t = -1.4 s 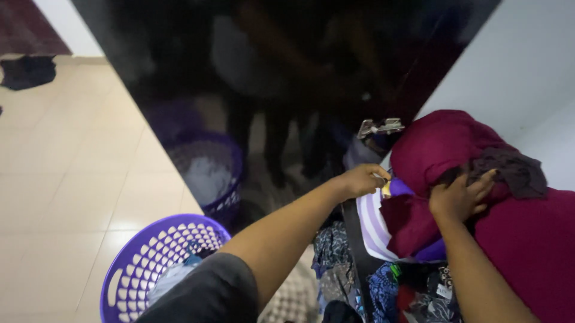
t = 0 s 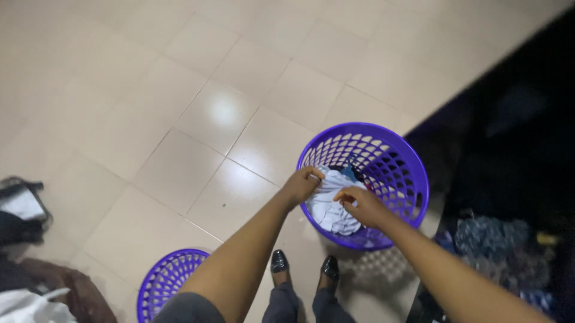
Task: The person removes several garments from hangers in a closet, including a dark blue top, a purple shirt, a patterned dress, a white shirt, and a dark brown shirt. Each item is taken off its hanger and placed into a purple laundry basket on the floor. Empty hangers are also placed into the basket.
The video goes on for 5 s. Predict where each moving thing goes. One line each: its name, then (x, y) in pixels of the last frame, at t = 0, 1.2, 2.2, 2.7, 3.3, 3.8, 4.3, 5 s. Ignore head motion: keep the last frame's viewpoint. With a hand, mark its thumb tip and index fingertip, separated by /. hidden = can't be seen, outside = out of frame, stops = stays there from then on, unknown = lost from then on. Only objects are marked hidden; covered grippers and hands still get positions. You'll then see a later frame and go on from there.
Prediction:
white shirt: (331, 203) (342, 199) (353, 197) (420, 216) (390, 208) (400, 245) (449, 270) (468, 267)
blue plastic hanger: (348, 171) (348, 171) hidden hidden (460, 205) (442, 260) (573, 301) outside
left hand: (318, 181)/(322, 179) (327, 173)/(311, 179) (355, 181)/(344, 157) (433, 170)/(429, 159) (416, 146)/(431, 142) (459, 181)/(466, 194) (499, 183)/(500, 162) (460, 145)/(466, 139)
right hand: (345, 206)/(337, 200) (318, 186)/(329, 169) (374, 176)/(382, 177) (449, 158)/(447, 150) (530, 258)/(485, 183) (441, 306)/(467, 227) (550, 299)/(556, 277) outside

